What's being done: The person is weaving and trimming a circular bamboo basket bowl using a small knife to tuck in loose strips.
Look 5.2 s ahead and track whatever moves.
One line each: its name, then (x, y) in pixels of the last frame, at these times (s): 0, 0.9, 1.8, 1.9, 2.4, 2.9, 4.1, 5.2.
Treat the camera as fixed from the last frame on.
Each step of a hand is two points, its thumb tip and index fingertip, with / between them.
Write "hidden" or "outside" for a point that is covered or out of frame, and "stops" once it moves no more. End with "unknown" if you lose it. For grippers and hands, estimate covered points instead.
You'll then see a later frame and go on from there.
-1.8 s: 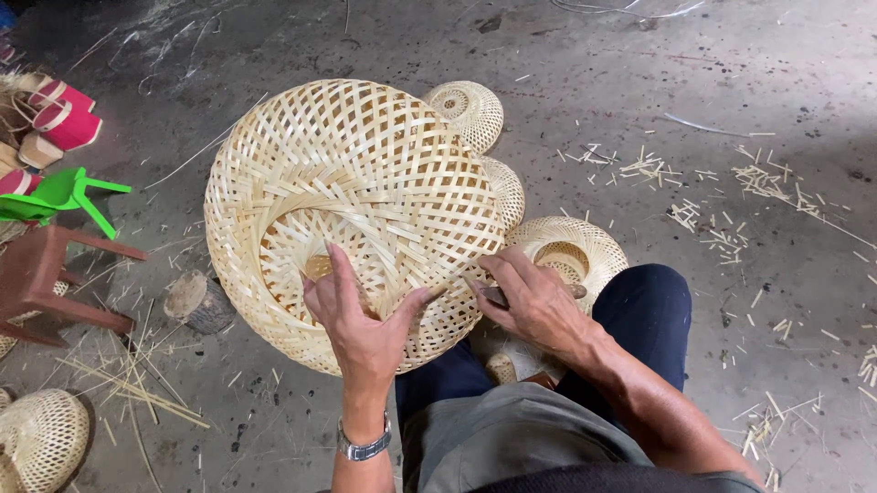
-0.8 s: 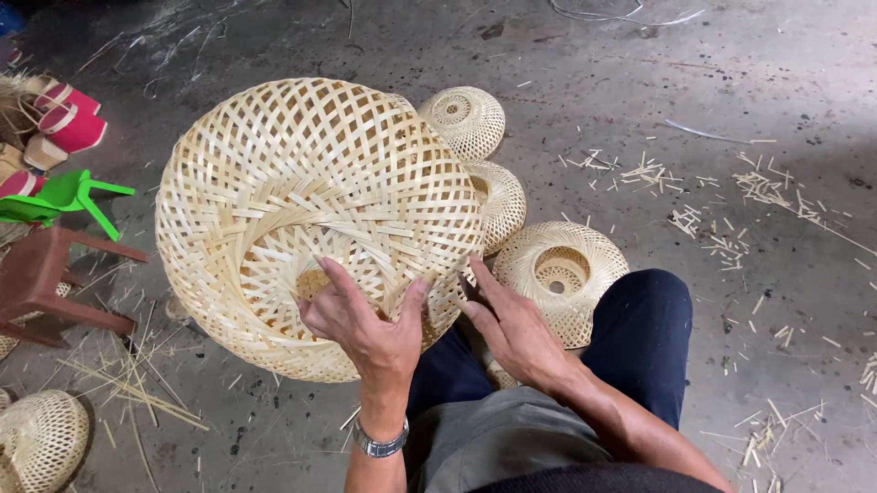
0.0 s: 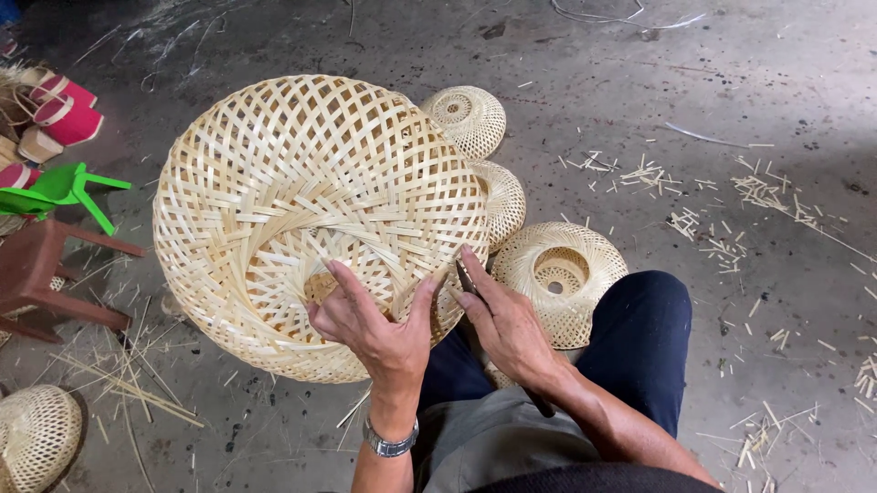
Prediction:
large woven bamboo basket: (321, 227) (329, 233) (316, 202) (337, 206) (358, 206) (386, 218) (378, 204) (291, 186)
knife with wooden handle: (504, 340) (502, 328) (558, 267) (566, 276) (600, 247) (576, 268) (573, 281) (506, 343)
left hand: (437, 282)/(333, 265) (440, 277)/(337, 264) (420, 259)/(327, 214) (421, 263)/(327, 210) (431, 279)/(361, 191) (430, 292)/(379, 199) (431, 286)/(381, 195) (431, 259)/(324, 242)
right hand: (463, 297)/(468, 247) (469, 285)/(469, 247) (498, 241)/(489, 193) (496, 271)/(485, 209) (509, 273)/(459, 232) (499, 300)/(453, 272) (489, 293)/(458, 258) (466, 270)/(487, 209)

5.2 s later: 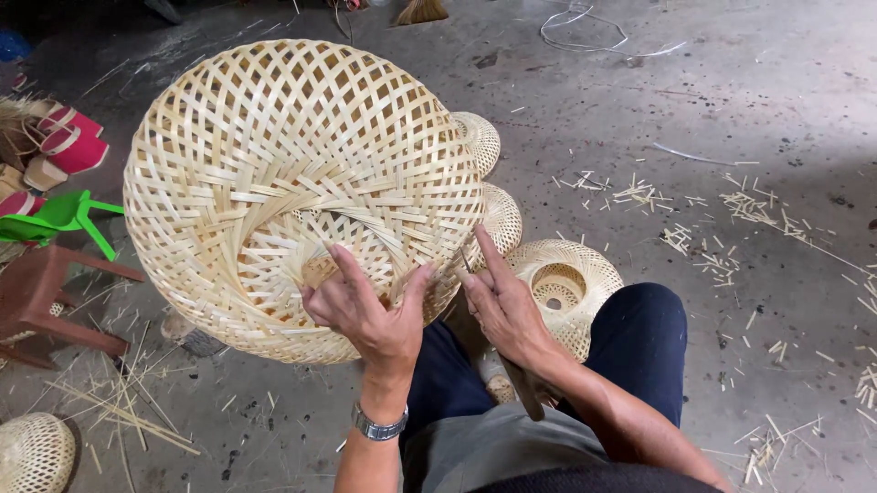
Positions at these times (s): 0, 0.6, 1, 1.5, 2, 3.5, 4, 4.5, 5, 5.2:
large woven bamboo basket: (304, 201) (296, 223) (362, 239) (379, 227) (390, 222) (288, 189) (341, 219) (355, 217) (363, 213) (362, 210)
knife with wooden handle: (504, 349) (551, 300) (530, 296) hidden hidden (513, 318) (510, 323) (540, 290) (533, 277) (530, 282)
left hand: (433, 269)/(336, 249) (425, 261)/(332, 233) (424, 264)/(334, 227) (434, 261)/(347, 221) (425, 266)/(358, 202) (427, 264)/(327, 256) (417, 266)/(318, 253) (401, 257)/(313, 234) (400, 252)/(317, 220) (399, 251)/(315, 221)
right hand: (465, 280)/(484, 224) (481, 284)/(458, 241) (482, 280)/(468, 240) (494, 279)/(484, 242) (553, 214)/(553, 186) (472, 268)/(486, 212) (486, 263)/(488, 231) (499, 273)/(511, 208) (476, 268)/(469, 206) (480, 272)/(477, 206)

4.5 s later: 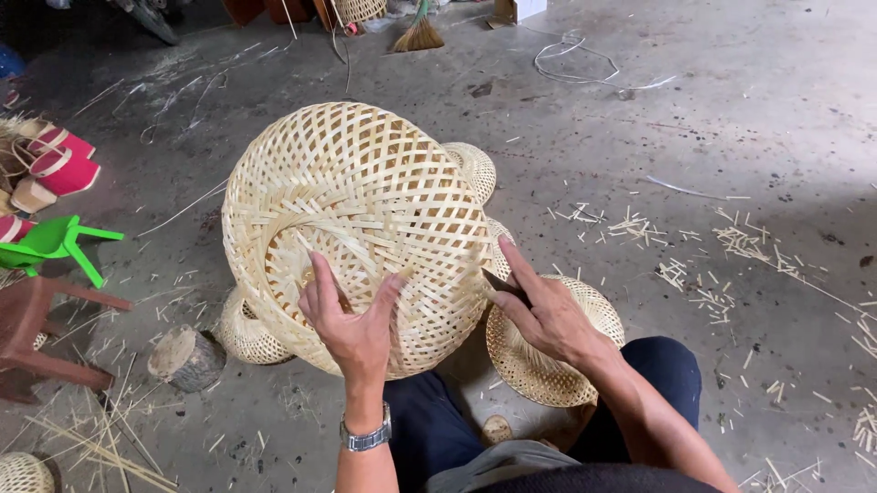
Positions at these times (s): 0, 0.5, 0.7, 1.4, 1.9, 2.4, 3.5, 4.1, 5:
large woven bamboo basket: (356, 240) (364, 236) (364, 234) (310, 196) (298, 199) (356, 232) (379, 244) (367, 264) (371, 235)
knife with wooden handle: (541, 315) (536, 303) (533, 308) (532, 321) (530, 329) (529, 325) (554, 282) (576, 240) (511, 316)
left hand: (402, 280)/(313, 257) (401, 275)/(318, 242) (400, 275)/(316, 243) (412, 279)/(291, 257) (413, 280)/(297, 267) (378, 276)/(300, 256) (364, 263)/(311, 241) (379, 264)/(328, 224) (337, 250)/(307, 229)
right hand: (500, 297)/(513, 232) (479, 293)/(472, 230) (482, 297)/(480, 231) (487, 284)/(496, 223) (478, 283)/(481, 232) (491, 285)/(489, 241) (492, 286)/(454, 253) (496, 262)/(452, 244) (468, 282)/(472, 259)

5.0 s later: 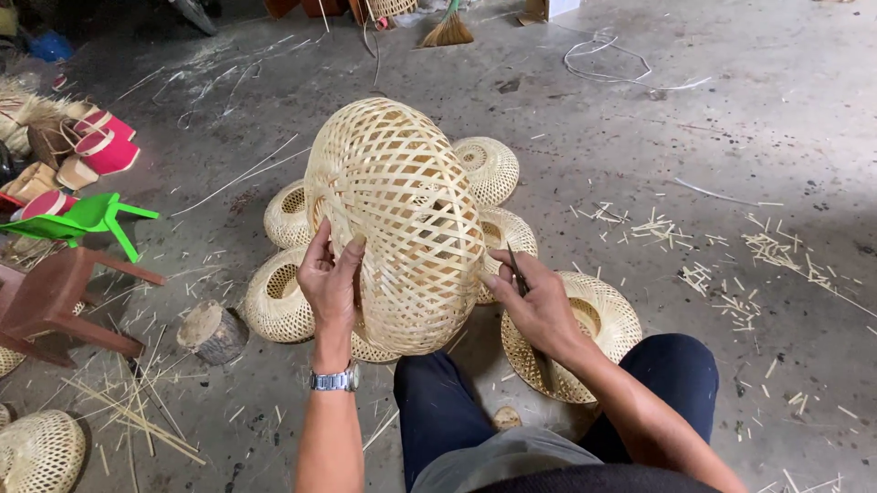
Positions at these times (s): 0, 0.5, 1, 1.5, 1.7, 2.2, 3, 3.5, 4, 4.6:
large woven bamboo basket: (393, 227) (370, 217) (362, 221) (331, 216) (321, 218) (297, 223) (301, 228) (320, 217) (377, 236) (374, 254)
knife with wooden handle: (530, 315) (527, 315) (526, 314) (528, 326) (520, 321) (501, 312) (495, 304) (540, 298) (523, 329) (520, 355)
left hand: (359, 241)/(330, 219) (363, 246)/(312, 218) (384, 258)/(313, 226) (403, 268)/(314, 229) (414, 272)/(322, 236) (415, 274)/(324, 244) (423, 281)/(333, 251) (424, 294)/(341, 259) (429, 288)/(334, 264) (394, 291)/(329, 278)
right hand: (488, 279)/(493, 256) (483, 287)/(490, 241) (472, 280)/(485, 267) (473, 296)/(476, 263) (479, 291)/(469, 247) (454, 293)/(462, 231) (448, 287)/(455, 218) (490, 263)/(526, 200) (482, 306)/(494, 248) (487, 317)/(503, 279)

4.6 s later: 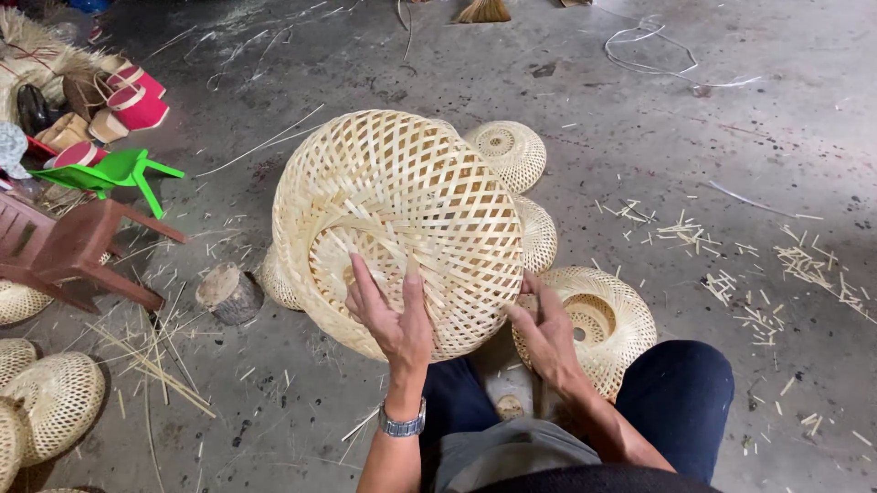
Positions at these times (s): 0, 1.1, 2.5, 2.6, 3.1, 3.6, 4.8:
large woven bamboo basket: (397, 236) (373, 231) (377, 215) (371, 215) (360, 210) (352, 211) (386, 234)
knife with wooden handle: (539, 349) (510, 347) (556, 325) (552, 325) (551, 321) (552, 324) (571, 321)
left hand: (416, 274)/(351, 257) (437, 287)/(368, 264) (417, 277)/(344, 255) (419, 281)/(341, 257) (423, 280)/(339, 261) (427, 286)/(345, 268) (421, 277)/(353, 244)
right hand: (507, 307)/(527, 270) (464, 330)/(459, 281) (511, 294)/(528, 239) (505, 296)/(526, 238) (504, 292)/(530, 226) (500, 292)/(504, 240) (499, 295)/(513, 235)

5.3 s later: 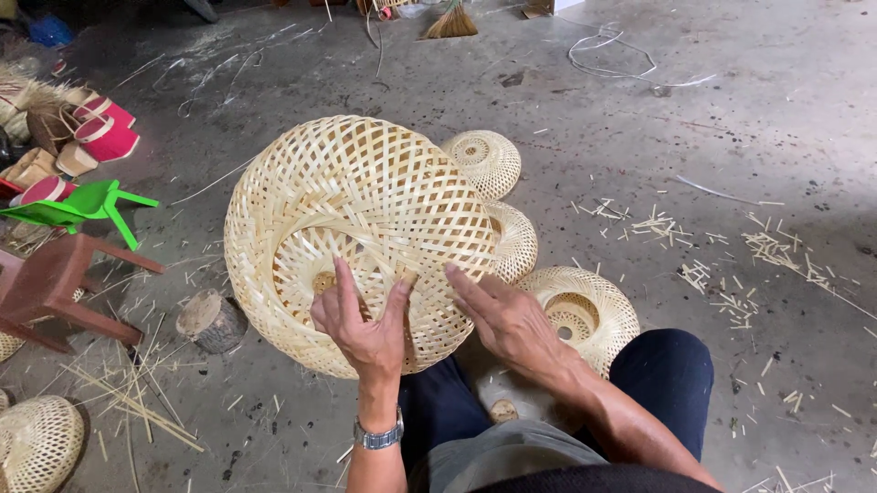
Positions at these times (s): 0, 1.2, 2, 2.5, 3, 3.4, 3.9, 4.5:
large woven bamboo basket: (359, 246) (350, 249) (370, 237) (328, 247) (385, 249) (405, 273) (424, 307) (421, 297)
knife with wooden handle: (521, 329) (513, 325) (527, 327) (534, 315) (540, 303) (532, 310) (513, 309) (534, 334)
left hand: (411, 285)/(337, 257) (404, 289)/(327, 267) (406, 300)/(333, 264) (409, 282)/(342, 260) (365, 294)/(322, 263) (378, 306)/(343, 273) (388, 323)/(369, 295) (382, 318)/(364, 296)
right hand: (459, 307)/(448, 263) (458, 304)/(449, 262) (476, 310)/(457, 282) (448, 348)/(425, 318) (496, 278)/(498, 238) (471, 315)/(461, 275) (457, 334)/(460, 295) (472, 308)/(491, 250)

